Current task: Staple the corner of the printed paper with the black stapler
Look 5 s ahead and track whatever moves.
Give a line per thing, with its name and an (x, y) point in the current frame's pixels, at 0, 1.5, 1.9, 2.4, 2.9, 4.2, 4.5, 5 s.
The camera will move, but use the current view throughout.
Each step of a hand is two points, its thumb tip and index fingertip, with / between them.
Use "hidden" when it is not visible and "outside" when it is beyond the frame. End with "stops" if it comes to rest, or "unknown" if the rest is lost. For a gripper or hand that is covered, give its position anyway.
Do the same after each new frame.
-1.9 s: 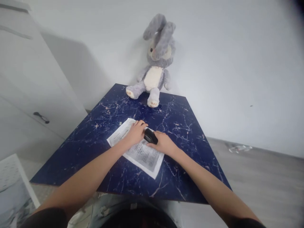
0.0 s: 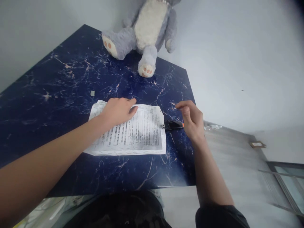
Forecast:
black stapler: (173, 125) (171, 123) (170, 122) (169, 122) (168, 122) (166, 120) (165, 120) (170, 122)
printed paper: (131, 130) (128, 135) stops
left hand: (136, 107)/(131, 107) (137, 114)/(133, 112) stops
right hand: (185, 107)/(176, 109) (174, 108)/(173, 121) (173, 109)/(172, 121) (172, 109)/(171, 121) (171, 110)/(171, 121) (168, 112)/(169, 121) (165, 113)/(166, 120) (165, 117)/(166, 122)

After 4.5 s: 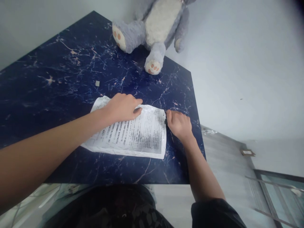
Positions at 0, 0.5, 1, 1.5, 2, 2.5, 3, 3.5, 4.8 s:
black stapler: (167, 118) (172, 121) (177, 124) (176, 124) (170, 120) (176, 122) (183, 110) (146, 121) (140, 110)
printed paper: (130, 130) (130, 130) (129, 130) (132, 130) (131, 129) (138, 127) stops
left hand: (140, 109)/(137, 107) (140, 110)/(137, 108) (140, 110)/(136, 107) (140, 110)/(138, 107) (141, 108)/(139, 105) (144, 121)/(149, 113) (149, 110)/(153, 108) (143, 99)/(142, 110) (132, 94)/(134, 95)
right hand: (168, 112)/(168, 119) (168, 115)/(167, 120) (165, 116)/(166, 119) (164, 116)/(165, 119) (175, 114)/(174, 120) (174, 127)/(177, 121) (181, 112)/(181, 115) (146, 127)/(146, 117) (145, 114)/(137, 108)

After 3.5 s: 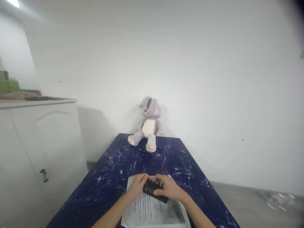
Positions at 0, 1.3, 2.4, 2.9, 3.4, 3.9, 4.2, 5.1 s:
black stapler: (155, 191) (150, 183) (155, 190) (158, 190) (159, 188) stops
left hand: (148, 174)/(151, 182) (143, 172)/(144, 172) (147, 180)/(149, 185) (153, 186)/(153, 189) (126, 171)/(122, 166) (131, 169)/(133, 167) (143, 171)/(146, 171) (148, 188)/(150, 186)
right hand: (154, 195)/(153, 187) (154, 186)/(147, 182) (155, 188)/(154, 178) (155, 190)/(154, 191) (179, 175)/(180, 176) (176, 173)/(175, 172) (164, 178)/(163, 179) (159, 191)/(157, 186)

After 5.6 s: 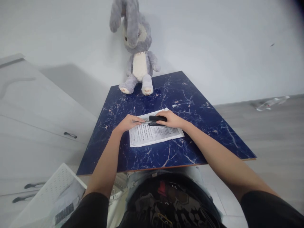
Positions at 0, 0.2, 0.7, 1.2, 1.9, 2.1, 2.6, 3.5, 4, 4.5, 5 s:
black stapler: (157, 120) (157, 121) (155, 125) (188, 129) (154, 117) (145, 117) (151, 130) (186, 123) (186, 123) (185, 127) (181, 122)
printed paper: (155, 129) (155, 129) (154, 133) (185, 139) (156, 123) (145, 125) (151, 137) stops
left hand: (143, 124)/(145, 122) (144, 124)/(147, 116) (150, 128)/(152, 117) (138, 112)/(142, 113) (125, 107)/(130, 109) (120, 107)/(125, 109) (145, 119)/(147, 116) (162, 134)/(170, 129) (160, 136)/(171, 134) (159, 136)/(169, 134) (164, 136)/(168, 127)
right hand: (157, 122)/(156, 120) (157, 124)/(155, 119) (153, 129)/(150, 123) (193, 130)/(186, 127) (152, 114)/(150, 115) (146, 114)/(143, 115) (148, 133)/(152, 131) (183, 125)/(181, 123) (183, 126)/(181, 124) (182, 129)/(181, 128) (178, 126)/(176, 124)

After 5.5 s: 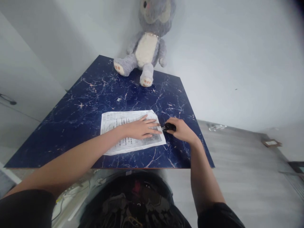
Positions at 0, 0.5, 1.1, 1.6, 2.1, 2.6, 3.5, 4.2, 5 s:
black stapler: (169, 128) (166, 128) (165, 127) (170, 129) (170, 128) (171, 127) (180, 120) (147, 115) (152, 119)
printed paper: (132, 132) (133, 132) (132, 131) (131, 131) (130, 131) (131, 132) (137, 128) (142, 127) (142, 127)
left hand: (152, 137)/(162, 135) (154, 137)/(163, 136) (154, 137)/(163, 136) (154, 138)/(159, 138) (154, 139)/(157, 140) (154, 140)/(156, 140) (149, 136)/(157, 120) (136, 95)/(147, 104) (135, 93)/(144, 102)
right hand: (169, 130)/(166, 127) (164, 117)/(162, 124) (165, 118)/(162, 125) (160, 123)/(157, 120) (159, 124)/(157, 120) (159, 123)/(157, 120) (174, 117)/(178, 120) (141, 118)/(144, 113) (161, 122)/(152, 114)

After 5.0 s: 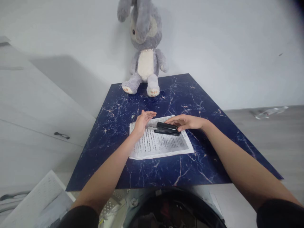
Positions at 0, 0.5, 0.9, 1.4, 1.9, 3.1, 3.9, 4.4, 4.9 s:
black stapler: (167, 129) (163, 123) (159, 117) (158, 117) (163, 130) (164, 130) (162, 130) (167, 122) (167, 122)
left hand: (143, 109)/(154, 114) (139, 108)/(151, 110) (143, 110)/(152, 112) (144, 111)/(150, 112) (140, 110)/(140, 106) (137, 110)/(142, 113) (145, 116)/(146, 113) (153, 118)/(154, 116) (156, 121)/(155, 120)
right hand: (177, 132)/(165, 124) (169, 126)/(156, 119) (166, 123)/(155, 121) (167, 121)/(154, 118) (164, 135)/(161, 132) (178, 109)/(176, 108) (160, 136)/(158, 129) (167, 126)/(167, 122) (167, 127)/(167, 122)

